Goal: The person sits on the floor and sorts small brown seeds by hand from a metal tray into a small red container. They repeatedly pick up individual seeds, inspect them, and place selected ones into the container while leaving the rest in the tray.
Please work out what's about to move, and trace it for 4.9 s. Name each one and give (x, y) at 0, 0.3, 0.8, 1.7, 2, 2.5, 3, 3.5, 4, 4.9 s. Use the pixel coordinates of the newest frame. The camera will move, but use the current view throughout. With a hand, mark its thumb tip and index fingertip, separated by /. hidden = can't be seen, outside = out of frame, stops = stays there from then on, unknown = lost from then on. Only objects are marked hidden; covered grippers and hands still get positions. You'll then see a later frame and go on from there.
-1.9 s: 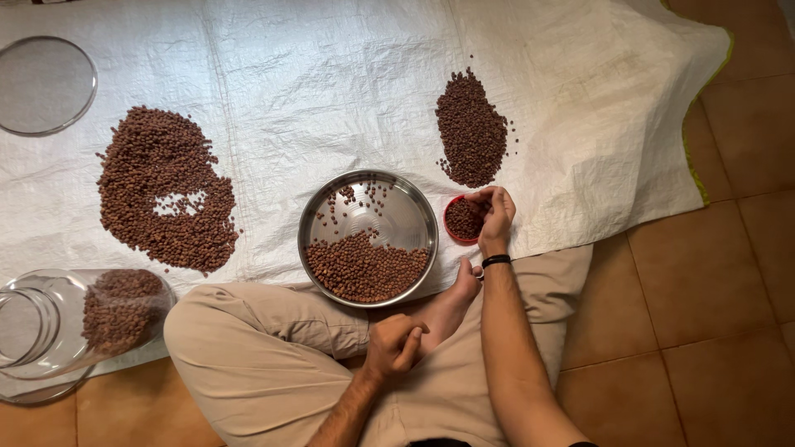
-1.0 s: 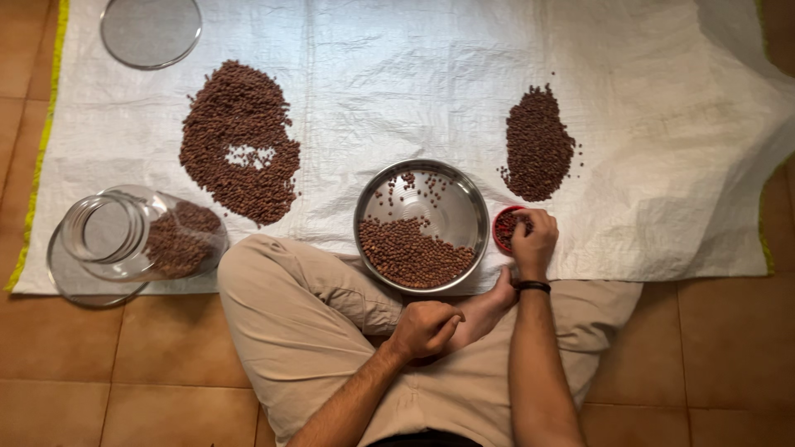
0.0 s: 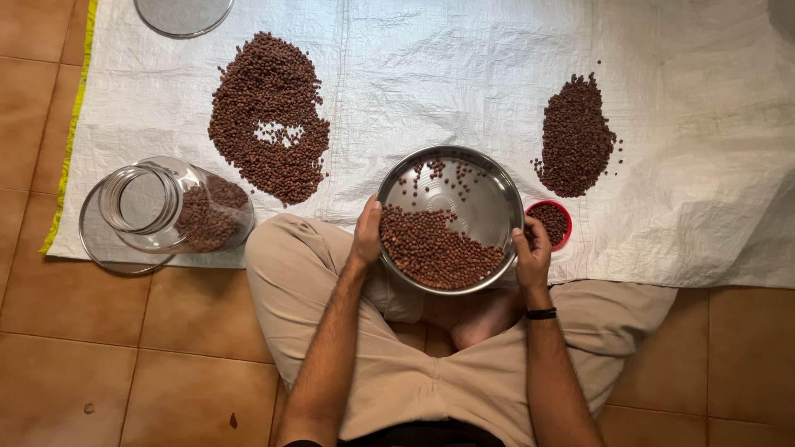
round metal tray of brown seeds: (450, 220) (464, 228) (449, 225) (455, 220) (454, 223) (453, 217) stops
left hand: (378, 202)/(391, 191) (386, 218)/(397, 216) (379, 212)/(393, 200) (389, 210)/(392, 196) (389, 210)/(387, 200) (385, 206)/(385, 198) (380, 208)/(382, 199) (384, 209)/(384, 197) stops
right hand: (518, 230)/(517, 218) (533, 226)/(529, 206) (527, 239)/(531, 216) (522, 229)/(524, 212) (517, 225)/(521, 210) (472, 240)/(494, 209) (411, 278)/(404, 251) (439, 271)/(435, 243) (491, 258)/(480, 243) (477, 259)/(464, 239)

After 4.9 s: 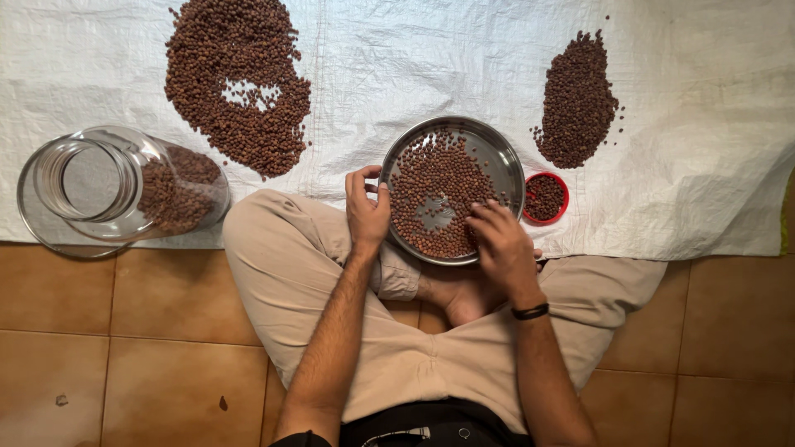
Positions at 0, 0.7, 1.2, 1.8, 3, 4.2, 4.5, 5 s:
left hand: (383, 185)/(378, 170) (383, 182)/(379, 168) (388, 184)/(383, 170) (383, 175)/(375, 157) (454, 246)/(452, 245) (359, 199)/(358, 187) (380, 193)/(379, 179) (380, 196)/(378, 180)
right hand: (481, 239)/(468, 218) (491, 221)/(488, 197) (449, 240)/(447, 232) (429, 225)/(433, 218) (458, 253)/(457, 244) (564, 209)/(562, 196) (566, 221)/(567, 206) (563, 214)/(563, 199)

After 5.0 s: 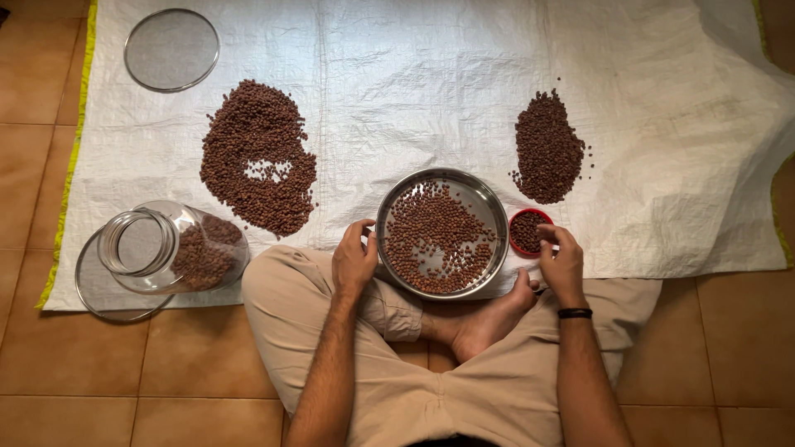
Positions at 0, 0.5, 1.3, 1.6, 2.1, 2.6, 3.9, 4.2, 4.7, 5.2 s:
left hand: (373, 235)/(371, 222) (371, 233)/(368, 218) (370, 233)/(369, 221) (370, 231)/(368, 219) (385, 223)/(382, 216) (392, 219)/(390, 212) (362, 245)/(360, 257) (382, 247)/(385, 258) (370, 239)/(374, 243) (349, 236)/(353, 233)
right hand: (543, 241)/(540, 227) (481, 230)/(487, 215) (442, 211)/(446, 205) (458, 207)/(458, 207) (500, 253)/(505, 245) (504, 252)/(505, 246) (503, 263)/(497, 254) (504, 260)/(502, 249) (479, 240)/(479, 234) (497, 241)/(499, 235)

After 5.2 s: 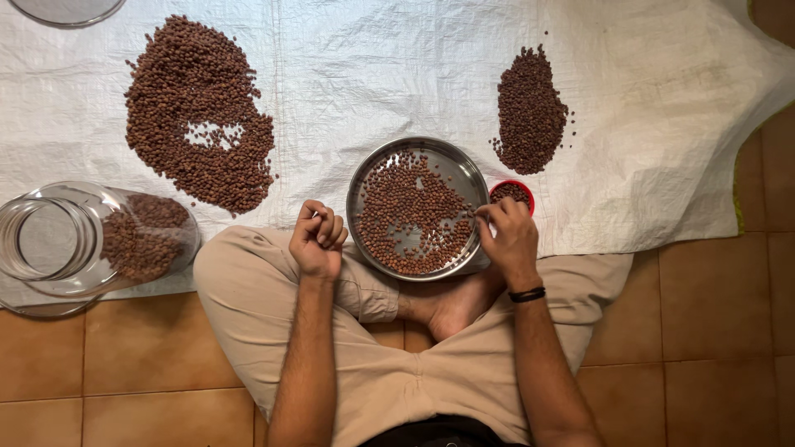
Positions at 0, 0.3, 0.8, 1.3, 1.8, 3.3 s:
left hand: (316, 218)/(321, 214) (322, 217)/(327, 213) (381, 232)/(394, 255) (372, 226)/(386, 259) (536, 293)/(530, 298) (350, 214)/(335, 192)
right hand: (478, 219)/(481, 213) (466, 210)/(467, 206) (472, 229)/(474, 226) (504, 239)/(508, 236) (515, 253)/(491, 266) (432, 236)/(436, 202)

